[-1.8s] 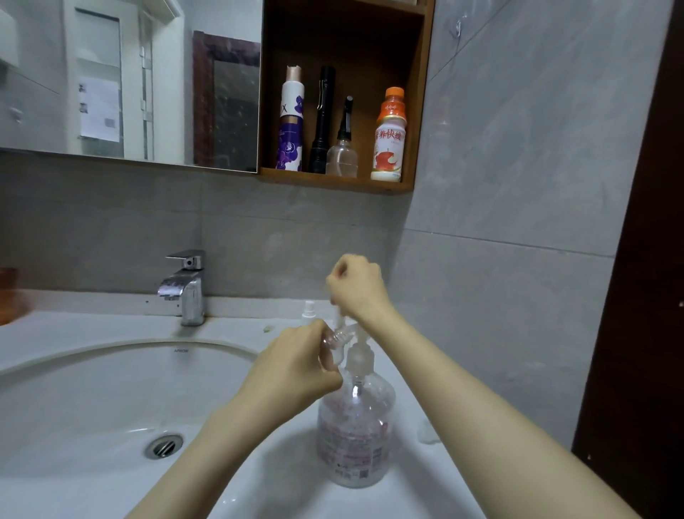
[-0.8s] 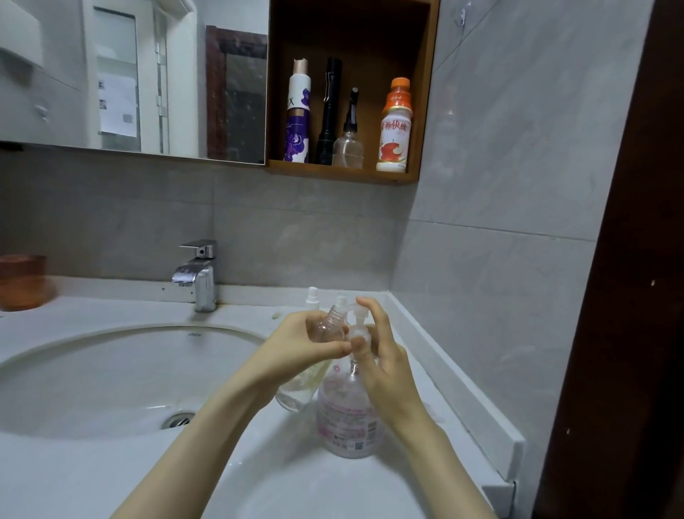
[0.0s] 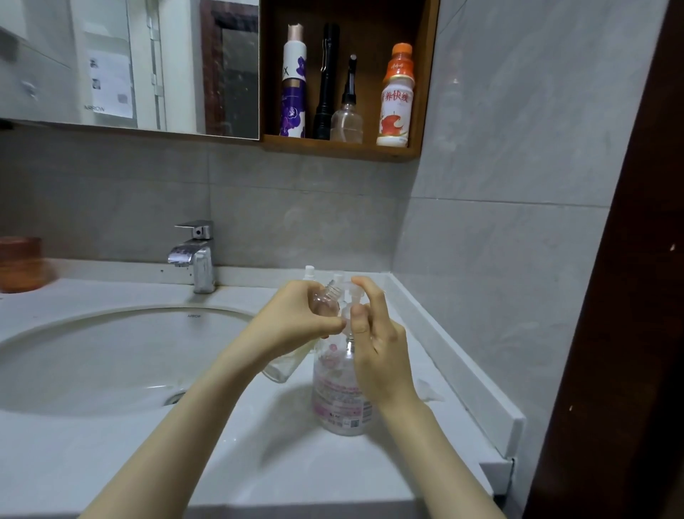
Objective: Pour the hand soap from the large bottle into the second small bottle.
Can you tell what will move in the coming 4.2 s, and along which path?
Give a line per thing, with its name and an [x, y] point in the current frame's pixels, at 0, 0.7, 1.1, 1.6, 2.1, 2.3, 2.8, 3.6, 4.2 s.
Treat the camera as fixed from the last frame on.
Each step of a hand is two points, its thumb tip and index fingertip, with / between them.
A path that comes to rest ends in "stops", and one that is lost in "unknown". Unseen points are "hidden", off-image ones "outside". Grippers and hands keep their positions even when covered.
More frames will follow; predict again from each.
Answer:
small clear plastic bottle: [300, 335] [298, 319] [293, 322] [296, 326] [294, 323] [296, 327] stops
left hand: [347, 323]/[329, 323] [337, 306]/[382, 262] [329, 310]/[378, 272] [330, 325]/[379, 288] [329, 320]/[381, 280] [332, 317]/[379, 282] [327, 321]/[376, 283] [334, 323]/[382, 287] [330, 322]/[378, 279]

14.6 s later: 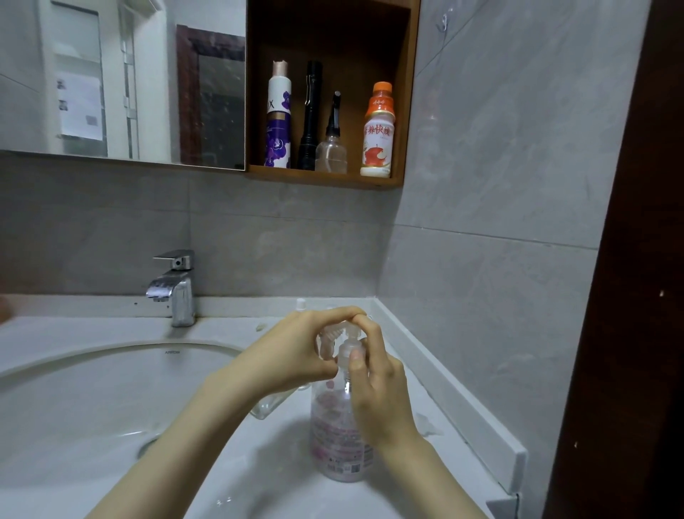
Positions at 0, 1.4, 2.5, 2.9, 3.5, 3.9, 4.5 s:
small clear plastic bottle: [293, 378] [289, 378] [284, 359] [281, 356] [284, 360] [286, 361] [288, 368]
left hand: [328, 359]/[376, 318] [326, 363]/[375, 314] [326, 356]/[370, 326] [328, 356]/[356, 330] [328, 353]/[367, 324] [334, 350]/[366, 327] [335, 357]/[365, 334]

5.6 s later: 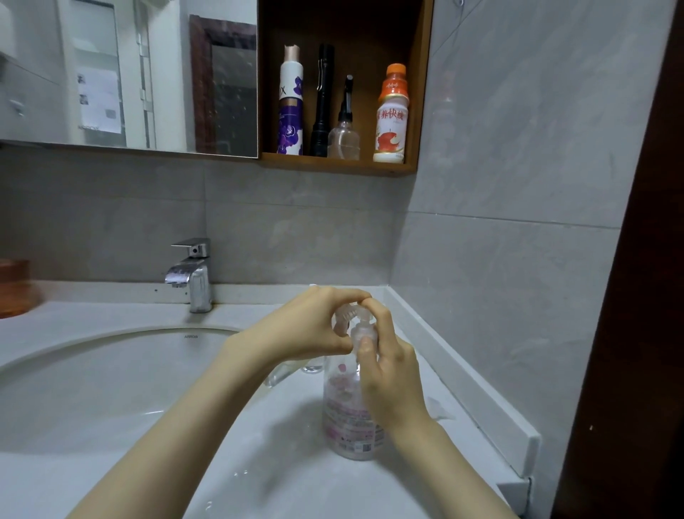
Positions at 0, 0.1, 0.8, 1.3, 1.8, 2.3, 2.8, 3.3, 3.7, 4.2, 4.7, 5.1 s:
left hand: [348, 338]/[379, 316] [350, 337]/[378, 313] [350, 337]/[377, 310] [348, 338]/[379, 314] [352, 338]/[379, 310] [350, 337]/[378, 312] [354, 335]/[381, 310] [347, 342]/[377, 315] [350, 337]/[376, 310] [347, 335]/[378, 306] [344, 335]/[377, 306] [347, 327]/[386, 289]

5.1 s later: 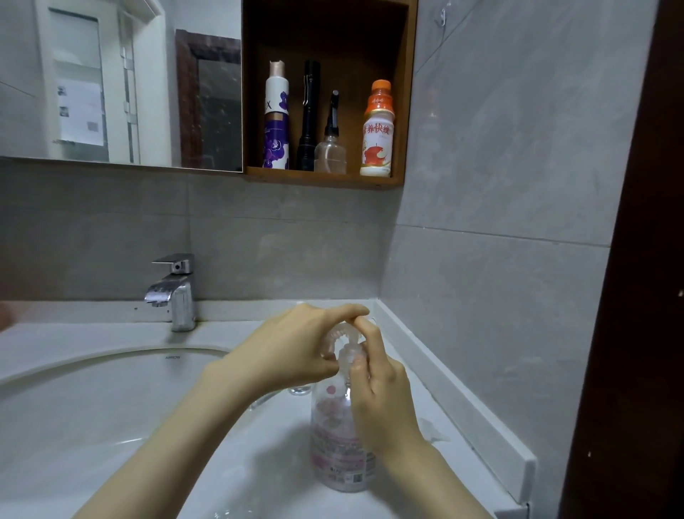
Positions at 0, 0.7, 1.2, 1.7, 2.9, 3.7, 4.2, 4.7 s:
small clear plastic bottle: [291, 372] [287, 353] [290, 361] [292, 374] [287, 366] stops
left hand: [335, 351]/[375, 309] [323, 351]/[347, 315] [323, 353]/[371, 321] [332, 361]/[370, 332] [329, 357]/[375, 334] [327, 356]/[373, 330] [326, 355]/[372, 331] [327, 353]/[374, 326]

